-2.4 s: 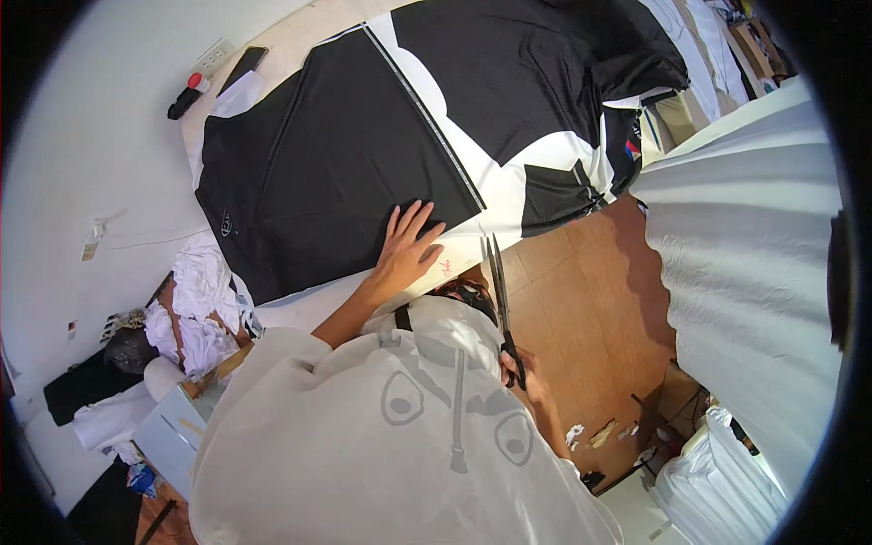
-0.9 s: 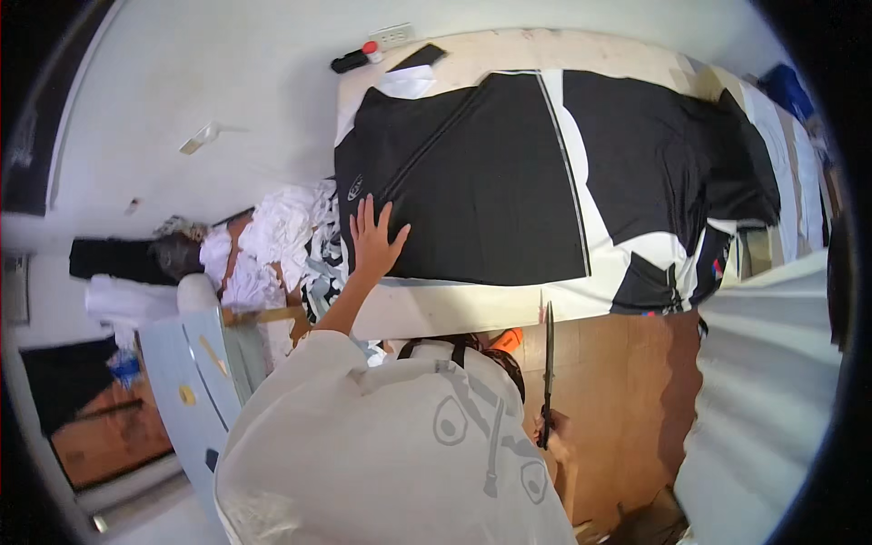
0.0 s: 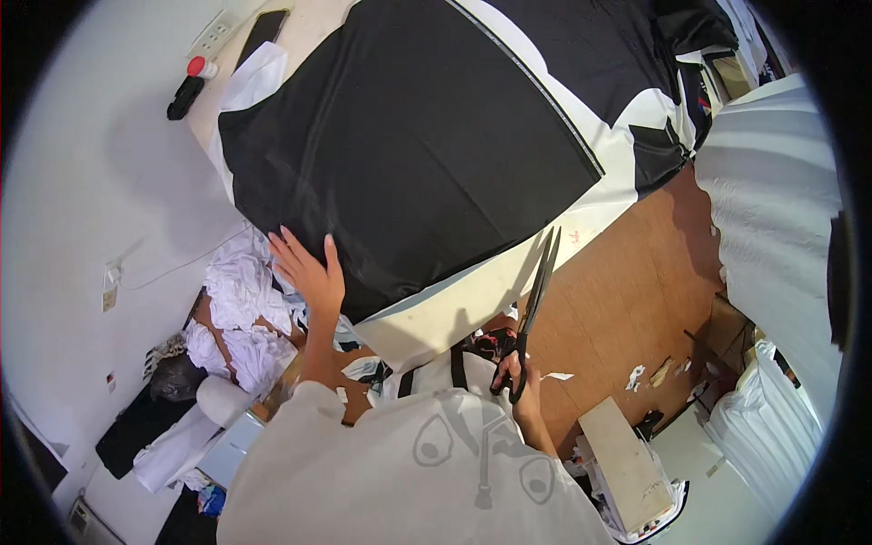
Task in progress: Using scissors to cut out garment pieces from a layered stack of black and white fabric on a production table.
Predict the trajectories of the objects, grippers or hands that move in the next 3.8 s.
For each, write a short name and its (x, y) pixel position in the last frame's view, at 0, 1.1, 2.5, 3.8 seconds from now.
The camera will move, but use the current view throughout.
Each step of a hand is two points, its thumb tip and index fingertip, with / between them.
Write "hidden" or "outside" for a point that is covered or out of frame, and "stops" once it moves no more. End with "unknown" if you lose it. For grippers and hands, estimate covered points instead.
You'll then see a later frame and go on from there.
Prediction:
large black tailor scissors: (527, 323) (507, 272) (511, 261) (541, 240)
black garment panel with white trim: (402, 157) (420, 149) hidden (418, 150)
left hand: (328, 238)/(285, 226) (353, 254)/(328, 227) unknown
right hand: (514, 353)/(503, 372) (488, 282)/(465, 303) (492, 264)/(469, 288) (529, 240)/(505, 269)

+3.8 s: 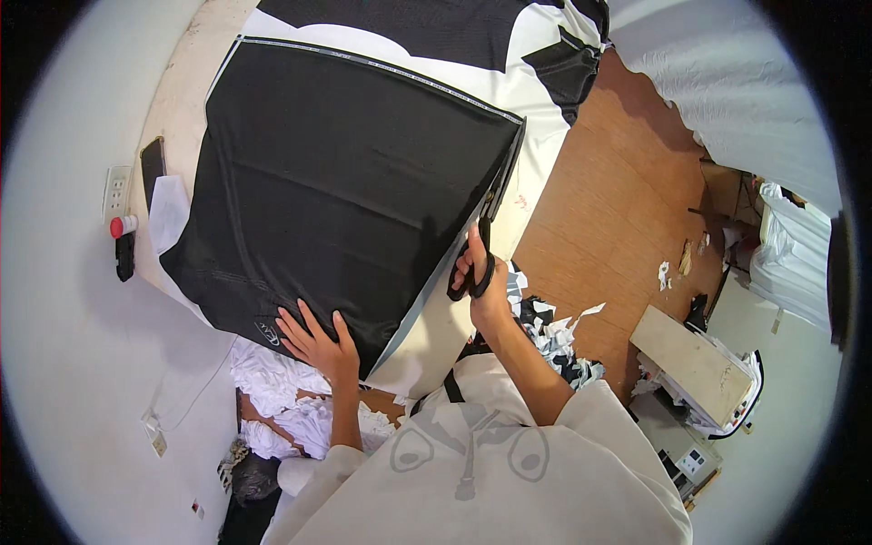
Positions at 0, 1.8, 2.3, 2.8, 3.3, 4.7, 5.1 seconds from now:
large black tailor scissors: (489, 218) (565, 157) (547, 151) (526, 130) (502, 120) (512, 125) (501, 122)
black garment panel with white trim: (341, 191) (335, 197) (329, 199) (326, 199) (324, 198) (301, 186) (301, 186)
left hand: (332, 315)/(300, 301) (331, 310)/(300, 329) (331, 311)/(300, 328) unknown
right hand: (476, 225)/(470, 261) (592, 191)/(611, 197) (577, 180)/(594, 188) (553, 161)/(576, 171) (530, 146)/(561, 155) stops

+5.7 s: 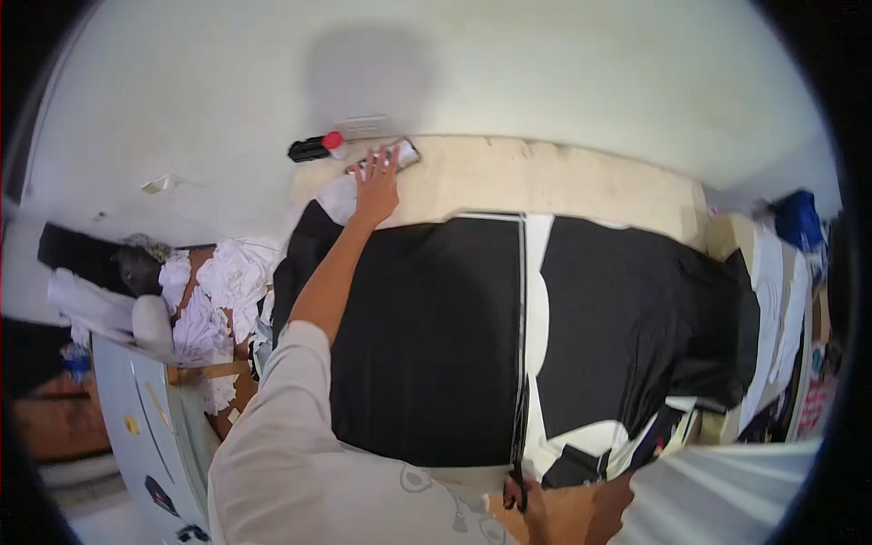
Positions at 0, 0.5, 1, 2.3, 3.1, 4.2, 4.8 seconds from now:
large black tailor scissors: (519, 452) (522, 435) (522, 433) (532, 384) (532, 351) (536, 297) (538, 328)
left hand: (406, 186)/(398, 151) (397, 365)/(385, 337) (407, 393)/(399, 367) (405, 394)/(398, 368) (407, 394)/(399, 368) (407, 395)/(398, 369) (403, 421)/(396, 393)
right hand: (507, 480)/(508, 493) (508, 463)/(508, 483) (509, 455)/(511, 475) (522, 402)/(527, 427) (524, 368)/(532, 396) (530, 309)/(537, 337) (531, 336)/(537, 363)

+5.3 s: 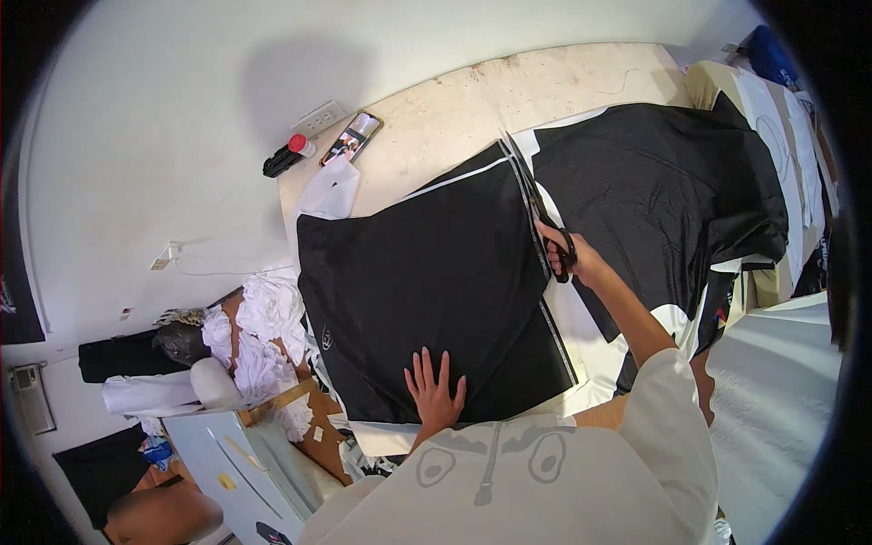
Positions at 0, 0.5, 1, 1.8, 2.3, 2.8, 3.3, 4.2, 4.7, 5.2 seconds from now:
large black tailor scissors: (540, 211) (538, 209) (539, 216) (537, 206) (561, 250) (576, 300) (590, 321) (582, 329) (562, 299) (560, 291)
black garment panel with white trim: (431, 293) (430, 292) (430, 295) (429, 293) (427, 314) (428, 323) (429, 331) (441, 312) stops
left hand: (462, 378)/(445, 354) (461, 377)/(445, 353) (461, 377)/(444, 353) (462, 377)/(445, 353) (447, 396)/(432, 372) (440, 277)/(420, 253) (482, 328)/(451, 297) (513, 280)/(488, 237) unknown
right hand: (538, 224)/(555, 249) (534, 223)/(555, 249) (536, 234)/(556, 258) (533, 218)/(554, 243) (558, 269)/(574, 295) (579, 328)/(589, 349) (587, 352)/(597, 367) (573, 375)/(584, 383) (550, 340)/(559, 353) (548, 328)/(558, 343)

